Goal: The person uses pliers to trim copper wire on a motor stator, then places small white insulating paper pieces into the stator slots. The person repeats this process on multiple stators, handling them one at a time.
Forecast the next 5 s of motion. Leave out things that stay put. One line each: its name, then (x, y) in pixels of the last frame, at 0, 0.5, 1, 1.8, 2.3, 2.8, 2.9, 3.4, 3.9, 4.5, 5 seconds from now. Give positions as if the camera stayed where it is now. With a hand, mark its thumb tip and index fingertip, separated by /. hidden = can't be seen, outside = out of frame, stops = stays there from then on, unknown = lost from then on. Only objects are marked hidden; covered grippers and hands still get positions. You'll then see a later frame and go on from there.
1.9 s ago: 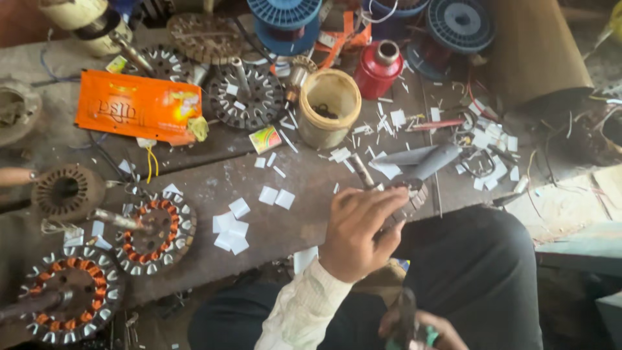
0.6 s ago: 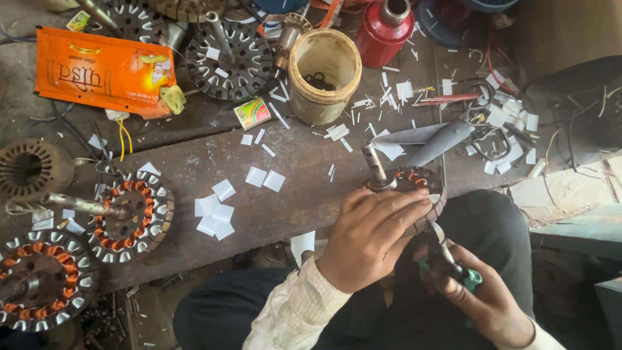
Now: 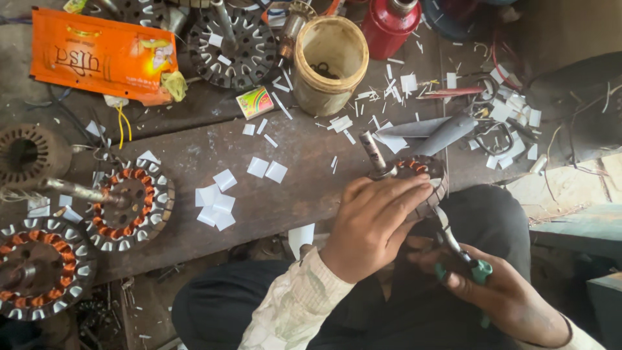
green-handled cutting pliers: (455, 253) (459, 250) (460, 252) (455, 253) (452, 254) (453, 250) (452, 251) (455, 246) (469, 242) (463, 271) (454, 260)
left hand: (410, 221)/(425, 186) (412, 217)/(426, 184) (412, 218)/(425, 183) (409, 211)/(411, 176) (413, 219)/(417, 183) (414, 223)/(426, 190) (413, 224)/(426, 191) (416, 226)/(427, 191) (416, 225)/(425, 190) (409, 212)/(404, 175) (410, 218)/(413, 183)
right hand: (445, 278)/(426, 256) (445, 273)/(432, 252) (444, 271)/(436, 252) (439, 274)/(419, 249) (435, 274)/(422, 247) (444, 262)/(432, 250) (439, 258)/(426, 256) (434, 254)/(431, 254) (446, 257)/(449, 241) (454, 298)/(452, 274) (443, 289)/(431, 263)

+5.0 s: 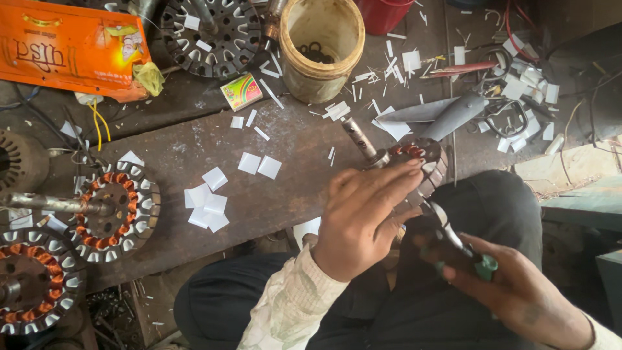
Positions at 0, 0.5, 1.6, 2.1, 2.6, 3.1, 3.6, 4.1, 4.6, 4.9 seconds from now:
left hand: (413, 211)/(415, 173) (419, 214)/(421, 177) (420, 214)/(422, 182) (419, 215)/(423, 182) (421, 214)/(421, 181) (418, 215)/(422, 183) (420, 216)/(422, 183) (419, 215)/(424, 184) stops
right hand: (448, 278)/(435, 251) (446, 269)/(438, 234) (452, 260)/(452, 220) (452, 266)/(442, 229) (447, 261)/(440, 224) (449, 258)/(439, 231) (449, 262)/(443, 230) (452, 256)/(443, 231) (441, 251)/(438, 237) (445, 251)/(437, 226)

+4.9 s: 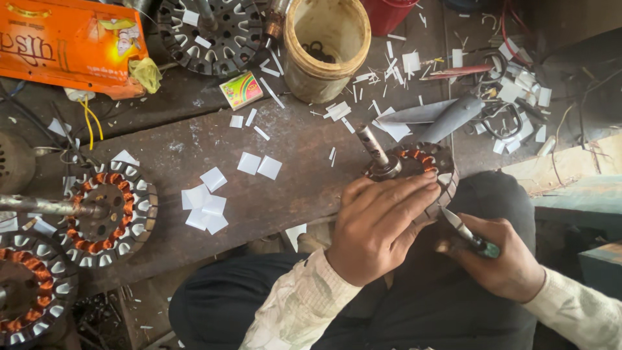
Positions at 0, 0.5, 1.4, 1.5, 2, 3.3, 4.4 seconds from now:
copper-wound motor stator with shaft: (419, 181) (417, 178) (405, 174) (405, 173) (418, 174) (421, 173) (395, 172)
green-handled cutting pliers: (470, 238) (482, 230) (492, 251) (490, 255) (465, 255) (474, 243) (467, 268)
left hand: (422, 220)/(433, 187) (417, 214)/(428, 182) (415, 198)/(404, 161) (415, 199)/(405, 162) (427, 211)/(423, 178) (424, 212)/(430, 179) (404, 201)/(386, 173)
right hand: (447, 249)/(439, 224) (458, 248)/(459, 226) (484, 273)/(474, 246) (486, 282)/(470, 251) (459, 280)/(447, 246) (476, 264)/(466, 225) (473, 290)/(454, 265)

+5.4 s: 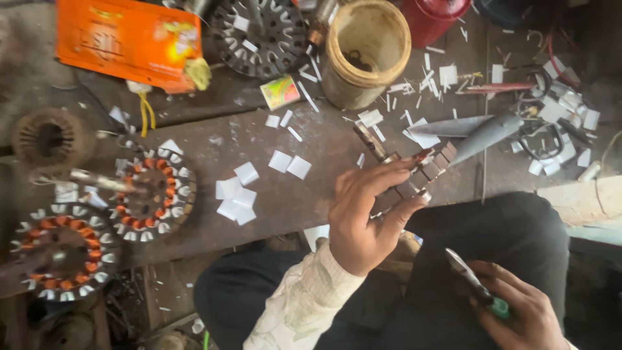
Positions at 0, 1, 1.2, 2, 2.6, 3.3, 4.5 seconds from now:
copper-wound motor stator with shaft: (412, 180) (376, 150) (374, 151) (377, 148) (380, 149) (374, 138) (389, 168)
green-handled cutting pliers: (479, 288) (477, 206) (441, 187) (448, 198) (450, 183) (527, 120) (521, 117)
left hand: (421, 200)/(401, 175) (382, 163)/(360, 135) (382, 162)/(360, 133) (386, 159)/(364, 136) (391, 164)/(367, 139) (379, 141)/(351, 120) (318, 209)/(288, 174)
right hand: (481, 305)/(473, 283) (456, 215)/(451, 193) (448, 210)/(446, 191) (446, 209)/(447, 184) (449, 205)/(444, 191) (497, 141)/(516, 141) (494, 165)/(497, 151)

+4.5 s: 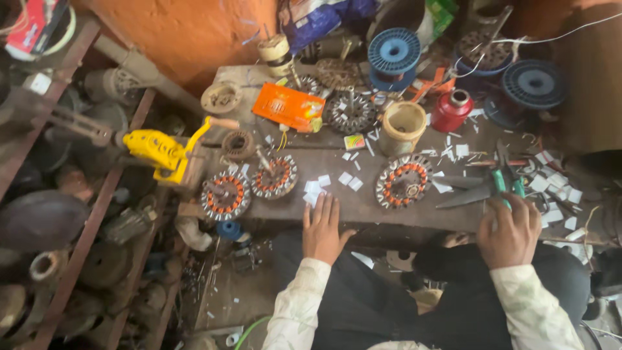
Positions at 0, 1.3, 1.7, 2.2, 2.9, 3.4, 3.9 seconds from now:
green-handled cutting pliers: (505, 178) (507, 192) stops
small white insulating paper piece: (320, 193) (304, 203) (306, 215) (334, 236) (445, 306) (444, 332) (447, 347)
left hand: (352, 229)/(335, 198) (316, 226)/(306, 204) (324, 236)/(324, 215) (332, 247)/(337, 240) (432, 304)/(432, 293) (433, 324)/(429, 319) (440, 341)/(433, 333)
right hand: (491, 214)/(491, 201) (483, 263)/(474, 255) (456, 272)/(450, 263) (446, 283)/(438, 272) (446, 309)/(451, 300) (443, 334)/(447, 323) (447, 343)/(450, 340)

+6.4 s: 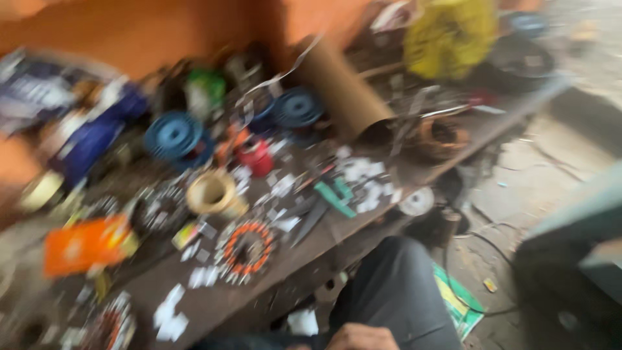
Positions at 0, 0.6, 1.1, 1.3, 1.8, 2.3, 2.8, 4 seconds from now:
small white insulating paper piece: hidden outside outside outside outside outside (342, 349) outside
left hand: (330, 342)/(324, 336) outside outside outside outside outside outside outside
right hand: outside/(343, 343) outside outside outside outside outside outside/(333, 321) outside

